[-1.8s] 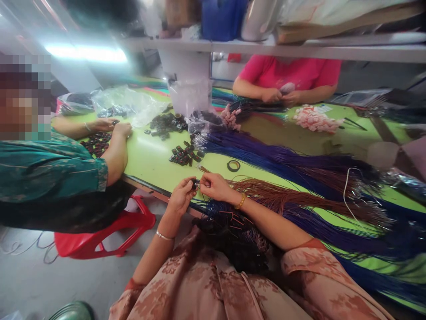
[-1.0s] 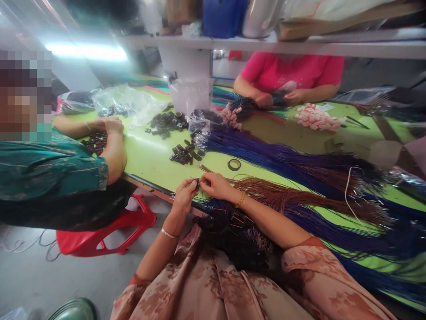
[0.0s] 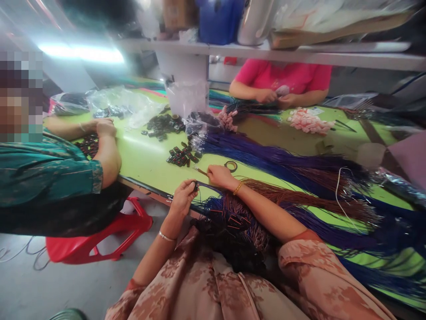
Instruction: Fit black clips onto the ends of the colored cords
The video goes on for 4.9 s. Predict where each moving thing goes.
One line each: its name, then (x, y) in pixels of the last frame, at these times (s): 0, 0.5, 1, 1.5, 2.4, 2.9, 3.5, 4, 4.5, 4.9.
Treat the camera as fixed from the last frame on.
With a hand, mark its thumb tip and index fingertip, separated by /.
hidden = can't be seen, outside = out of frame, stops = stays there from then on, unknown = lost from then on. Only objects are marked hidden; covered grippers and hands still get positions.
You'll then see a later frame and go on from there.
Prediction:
small black clip: hidden hidden hidden hidden hidden hidden hidden (179, 168) (177, 176) (183, 179)
left hand: (196, 182)/(195, 181) (196, 182)/(195, 181) (197, 182)/(195, 181) (197, 182)/(196, 179) (199, 183)/(197, 182) (227, 205)/(231, 196) (183, 170)/(188, 166) (178, 171)/(179, 168) (182, 180)/(180, 171) (183, 181)/(181, 172)
right hand: (210, 173)/(210, 173) (206, 169)/(205, 170) (199, 167)/(198, 169) (203, 183)/(205, 186) (203, 184)/(204, 188) (201, 178)/(203, 182) (188, 199)/(188, 198) (190, 186)/(190, 185) (188, 177)/(189, 178) (190, 177)/(191, 178)

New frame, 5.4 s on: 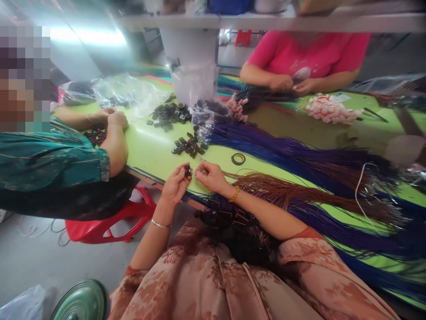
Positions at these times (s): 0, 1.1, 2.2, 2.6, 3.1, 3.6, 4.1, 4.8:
small black clip: (188, 171) (191, 174) (195, 178) (195, 178) (197, 177) (199, 177) (199, 179) (203, 185)
left hand: (187, 168)/(188, 164) (192, 174)/(190, 167) (194, 176)/(194, 171) (195, 175)/(195, 169) (196, 175)/(196, 170) (199, 175)/(196, 172) (197, 174)/(196, 170) (205, 175)/(205, 171)
right hand: (197, 173)/(198, 175) (195, 177)/(196, 180) (203, 169)/(203, 171) (202, 178)/(203, 178) (203, 179)/(203, 180) (203, 180)/(202, 180) (215, 165)/(215, 166) (207, 164)/(207, 166)

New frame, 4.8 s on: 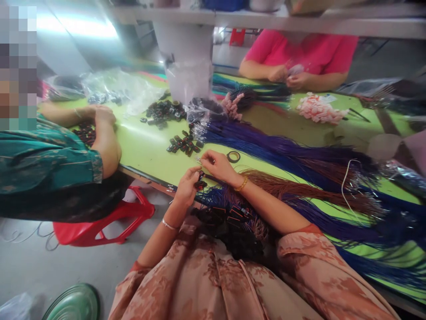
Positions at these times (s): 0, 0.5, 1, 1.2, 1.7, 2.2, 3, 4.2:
small black clip: (199, 183) (199, 175) (200, 175) (200, 174) (201, 176) (202, 179) hidden hidden
left hand: (201, 172)/(201, 169) (197, 170)/(197, 166) (198, 170)/(197, 166) (199, 171)/(197, 167) (200, 172)/(197, 169) (213, 179)/(213, 174) (218, 177)/(218, 173) (170, 168)/(167, 161)
right hand: (203, 161)/(203, 164) (205, 174)/(208, 176) (206, 173)/(208, 176) (205, 173)/(207, 176) (205, 174)/(205, 176) (209, 163)/(210, 169) (185, 182)/(191, 188) (189, 178)/(188, 178)

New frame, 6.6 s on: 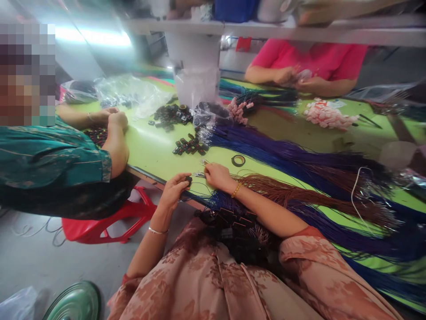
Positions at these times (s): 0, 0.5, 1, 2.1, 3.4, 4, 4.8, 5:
small black clip: (188, 180) (193, 177) (196, 177) (198, 178) (199, 178) (200, 178) (202, 178) hidden
left hand: (191, 182)/(191, 175) (193, 176)/(192, 171) (196, 176)/(196, 171) (199, 178)/(197, 173) (200, 177)/(198, 173) (200, 175)/(199, 171) (203, 177)/(200, 174) (215, 186)/(214, 178)
right hand: (206, 174)/(206, 174) (203, 173)/(203, 175) (203, 179)/(204, 181) (202, 179)/(205, 183) (207, 161)/(206, 162) (206, 177)/(207, 178) (207, 178)/(207, 180) (208, 166)/(209, 171)

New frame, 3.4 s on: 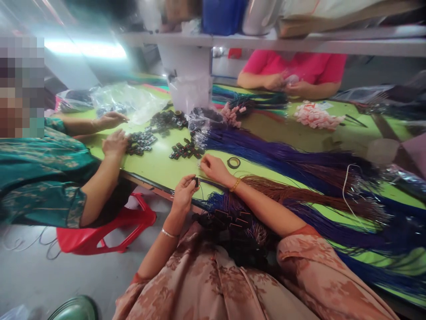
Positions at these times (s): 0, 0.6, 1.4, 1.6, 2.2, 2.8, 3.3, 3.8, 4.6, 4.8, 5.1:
small black clip: hidden hidden hidden hidden hidden (172, 163) (176, 168) (182, 175) (188, 177) (190, 179) (190, 180)
thin dark blue cord: hidden hidden hidden hidden hidden (183, 184) (194, 184) (195, 185) hidden hidden hidden
left hand: (197, 181)/(195, 176) (197, 179)/(196, 175) (200, 180)/(197, 178) (212, 189)/(210, 181) (191, 171)/(195, 166) (172, 164)/(174, 163) (170, 170)/(167, 170) (182, 173)/(183, 168) (187, 176)/(188, 172) (189, 177)/(190, 173) (191, 177)/(191, 174)
right hand: (203, 164)/(202, 166) (203, 181)/(204, 181) (204, 181)/(204, 183) (204, 170)/(206, 174) (191, 193)/(193, 190) (194, 190)/(191, 189) (189, 180)/(191, 174) (192, 175)/(194, 177) (194, 183)/(194, 183) stops

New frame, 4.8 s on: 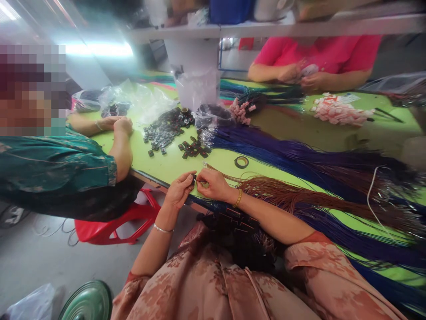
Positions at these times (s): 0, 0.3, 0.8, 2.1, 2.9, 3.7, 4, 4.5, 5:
small black clip: (194, 178) (195, 179) (193, 183) (201, 181) stops
thin dark blue cord: hidden hidden (200, 197) (206, 193) (208, 195) (216, 182) (216, 183) (215, 187) hidden
left hand: (194, 177)/(195, 172) (196, 176)/(196, 173) (194, 182)/(194, 177) (201, 177)/(202, 175) stops
right hand: (198, 183)/(199, 184) (199, 183)/(198, 184) (209, 178)/(210, 178) (208, 182)/(207, 182) (206, 185)/(207, 185) (217, 168)/(217, 169) (217, 165)/(217, 165) (209, 174)/(210, 176) (209, 179)/(212, 182)

